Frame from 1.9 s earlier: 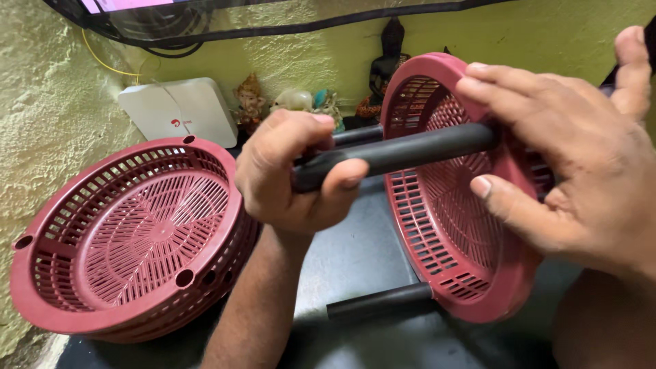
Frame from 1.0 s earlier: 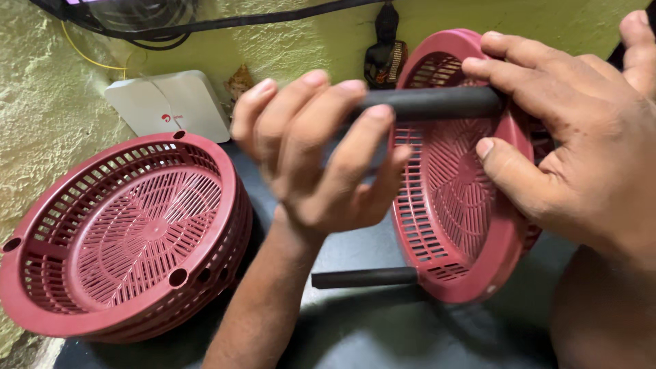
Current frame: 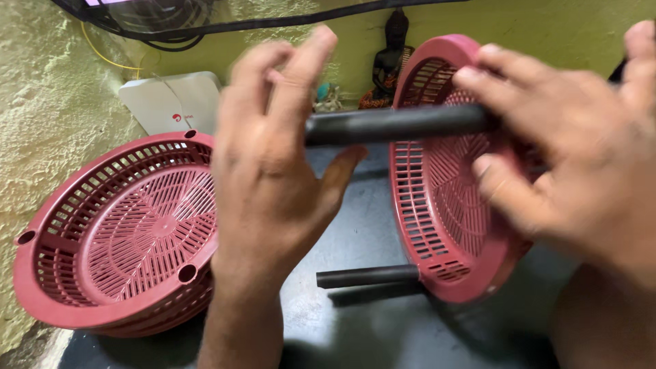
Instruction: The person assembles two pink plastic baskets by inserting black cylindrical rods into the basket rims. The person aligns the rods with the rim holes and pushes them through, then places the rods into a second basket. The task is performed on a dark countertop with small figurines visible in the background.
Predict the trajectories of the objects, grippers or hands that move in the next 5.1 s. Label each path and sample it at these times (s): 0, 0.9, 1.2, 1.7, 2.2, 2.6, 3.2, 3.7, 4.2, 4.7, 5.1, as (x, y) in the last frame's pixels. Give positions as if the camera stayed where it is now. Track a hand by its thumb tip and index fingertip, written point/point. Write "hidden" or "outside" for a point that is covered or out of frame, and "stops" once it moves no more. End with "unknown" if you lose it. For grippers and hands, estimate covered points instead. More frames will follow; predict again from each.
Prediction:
pink plastic basket: (459, 172) (514, 177) (479, 186) (436, 194) (425, 198) (425, 198) (425, 198) (409, 189) (413, 190) (415, 194) (412, 195)
black plastic rod: (367, 276) (394, 233) (390, 224) (396, 219) (406, 229) (406, 229) (406, 229) (372, 212) (379, 233) (379, 240) (382, 237)
black plastic rod: (395, 124) (597, 66) (588, 78) (556, 123) (534, 126) stops
black plastic rod: (387, 108) (405, 102) (377, 90) (368, 85) (357, 91) stops
left hand: (358, 146)/(322, 60) (376, 246)/(372, 223) (390, 237)/(396, 195) (397, 237)/(420, 191) (372, 242)/(372, 169) (422, 269)/(391, 197) (392, 290)/(369, 219) (387, 263)/(372, 223) (386, 264)/(373, 257) (395, 275)/(382, 259) (392, 278)/(383, 256)
right hand: (480, 168)/(471, 80) (612, 128)/(593, 70) (574, 136)/(559, 85) (603, 116)/(633, 47) (410, 221)/(408, 102) (462, 232)/(428, 106) (400, 237)/(362, 164) (347, 190)/(332, 194) (376, 201)/(366, 240) (371, 206)/(382, 244) (382, 210)/(394, 244)

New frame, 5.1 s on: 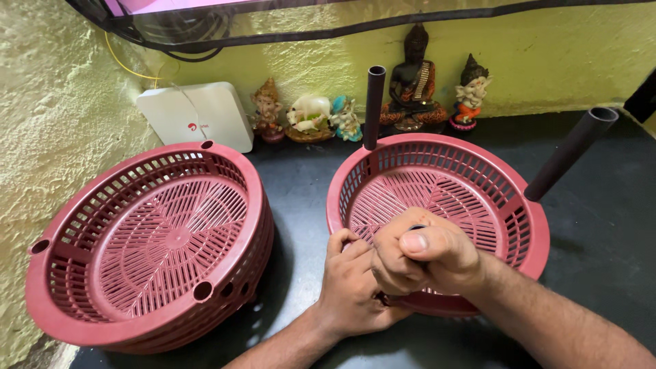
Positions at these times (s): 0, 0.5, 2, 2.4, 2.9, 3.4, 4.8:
pink plastic basket: (438, 218) (437, 225) (411, 228) (420, 248) (413, 230) (427, 233) (440, 224)
black plastic rod: (404, 260) (399, 264) (468, 214) (265, 208) (183, 273) stops
black plastic rod: (571, 155) (571, 155) (571, 155) (571, 155) (571, 155) (571, 155) (479, 275)
black plastic rod: (373, 108) (373, 108) (355, 113) (348, 87) (354, 117) (531, 133) (531, 133)
left hand: (414, 304)/(406, 282) (405, 310)/(402, 280) (405, 310)/(377, 284) (405, 302)/(384, 275) (394, 300)/(383, 269) (371, 325)/(381, 275) (431, 318)/(412, 273)
right hand: (411, 241)/(421, 274) (410, 239)/(427, 277) (475, 259)/(415, 239) (263, 231)/(175, 190) unknown

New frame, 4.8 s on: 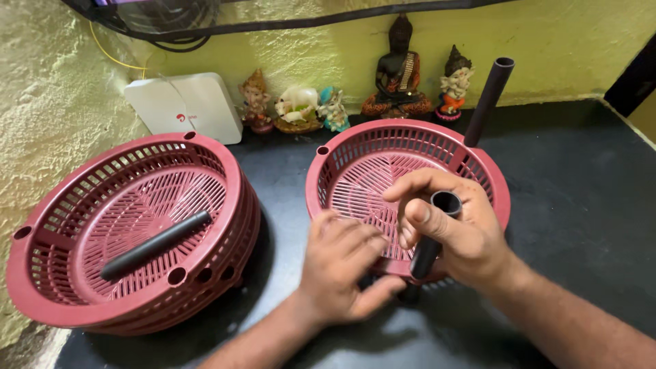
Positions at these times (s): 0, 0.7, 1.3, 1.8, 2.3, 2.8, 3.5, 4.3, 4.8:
pink plastic basket: (405, 195) (401, 196) (402, 198) (396, 195) (399, 196) (393, 193) (403, 199) (396, 193) (423, 200)
black plastic rod: (434, 236) (420, 252) (416, 240) (418, 246) (416, 237) (402, 237) (406, 253) (410, 241) (407, 248)
left hand: (399, 284)/(382, 243) (422, 298)/(382, 278) (420, 297)/(378, 278) (417, 291)/(375, 275) (416, 289)/(383, 272) (409, 277)/(371, 266) (410, 293)/(378, 277) (405, 282)/(376, 271) (411, 299)/(391, 276)
right hand: (415, 206)/(391, 196) (419, 225)/(421, 255) (430, 224)/(430, 257) (417, 222)/(414, 247) (445, 235)/(451, 257) (401, 222)/(376, 196) (408, 237)/(415, 265) (394, 223)/(391, 244) (415, 245)/(397, 273)

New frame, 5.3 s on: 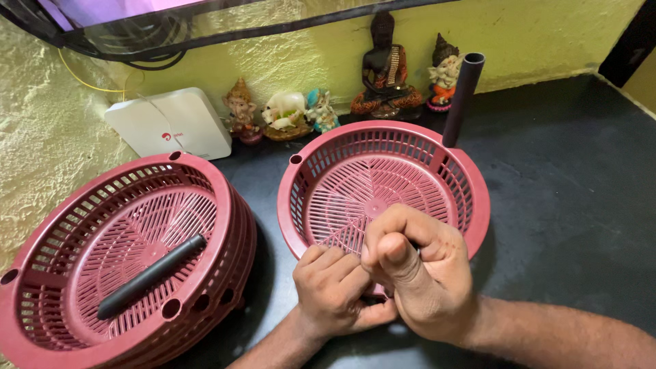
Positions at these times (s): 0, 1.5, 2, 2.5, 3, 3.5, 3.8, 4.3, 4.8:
pink plastic basket: (382, 201) (390, 207) (391, 209) (381, 202) (403, 211) (379, 204) (399, 214) (381, 204) (390, 210)
black plastic rod: (398, 261) (384, 264) (387, 260) (385, 249) (392, 261) (382, 253) (408, 276) (393, 254) (383, 258)
left hand: (403, 298)/(367, 284) (400, 300)/(358, 288) (408, 303)/(374, 289) (403, 295)/(367, 275) (407, 308)/(384, 291) (392, 289)/(371, 279) (404, 316)/(368, 293) (398, 293)/(359, 285) (397, 296)/(354, 288)
right hand: (393, 244)/(369, 252) (387, 233)/(348, 221) (394, 243)/(372, 265) (372, 258)/(357, 223) (394, 261)/(358, 276) (397, 240)/(365, 252) (436, 252)/(434, 304) (391, 239)/(379, 257) (403, 198)/(354, 224)

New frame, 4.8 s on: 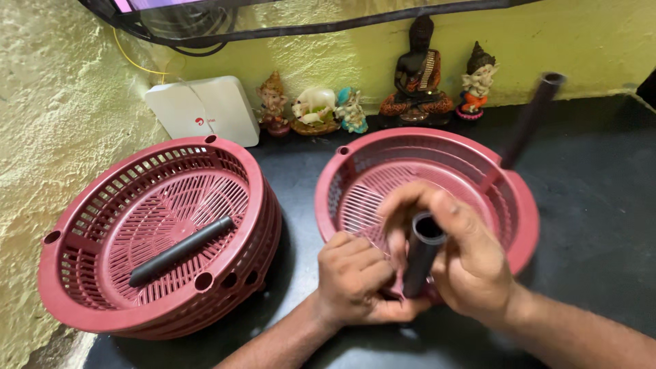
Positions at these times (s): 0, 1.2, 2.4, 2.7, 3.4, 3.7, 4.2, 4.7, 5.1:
black plastic rod: (422, 254) (434, 260) (446, 270) (410, 253) (462, 259) (430, 249) (433, 262) (508, 286) (465, 242)
right hand: (452, 197)/(393, 218) (448, 252)/(416, 251) (488, 264)/(463, 302) (439, 244)/(376, 224) (522, 250)/(483, 293) (437, 230)/(392, 249) (442, 261)/(418, 279) (594, 291)/(563, 336) (462, 274)/(423, 248)

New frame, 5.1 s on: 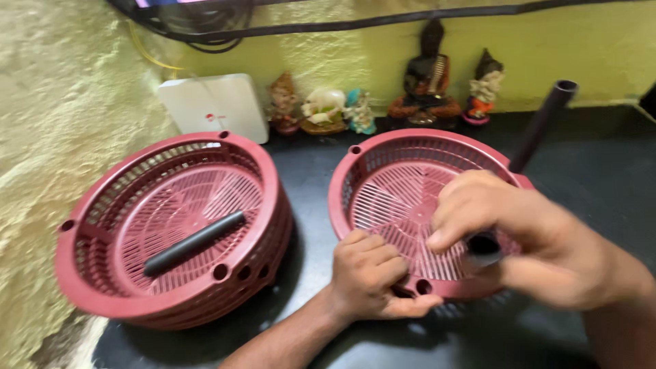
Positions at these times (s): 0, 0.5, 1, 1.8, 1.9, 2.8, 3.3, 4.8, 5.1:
pink plastic basket: (428, 212) (428, 195) (404, 217) (448, 231) (451, 231) (433, 237) (427, 213) (443, 205) (456, 203)
black plastic rod: (480, 244) (290, 212) (169, 207) stops
black plastic rod: (542, 127) (542, 127) (542, 127) (603, 199) (606, 201) (582, 240) (529, 231) (479, 247) (477, 242)
left hand: (436, 300)/(390, 283) (432, 306)/(400, 274) (419, 299)/(383, 283) (368, 224)/(363, 226) (365, 220)/(362, 220) (419, 288)/(391, 291) (454, 285)/(425, 268) (466, 306)/(443, 270) (466, 293)/(437, 269)
right hand: (482, 272)/(446, 245) (284, 252)/(234, 252) (408, 265)/(362, 192) (599, 193)/(573, 123) (603, 201)/(570, 135) (541, 231)/(545, 125) (583, 268)/(559, 155) (454, 258)/(421, 168) (491, 234)/(430, 183)

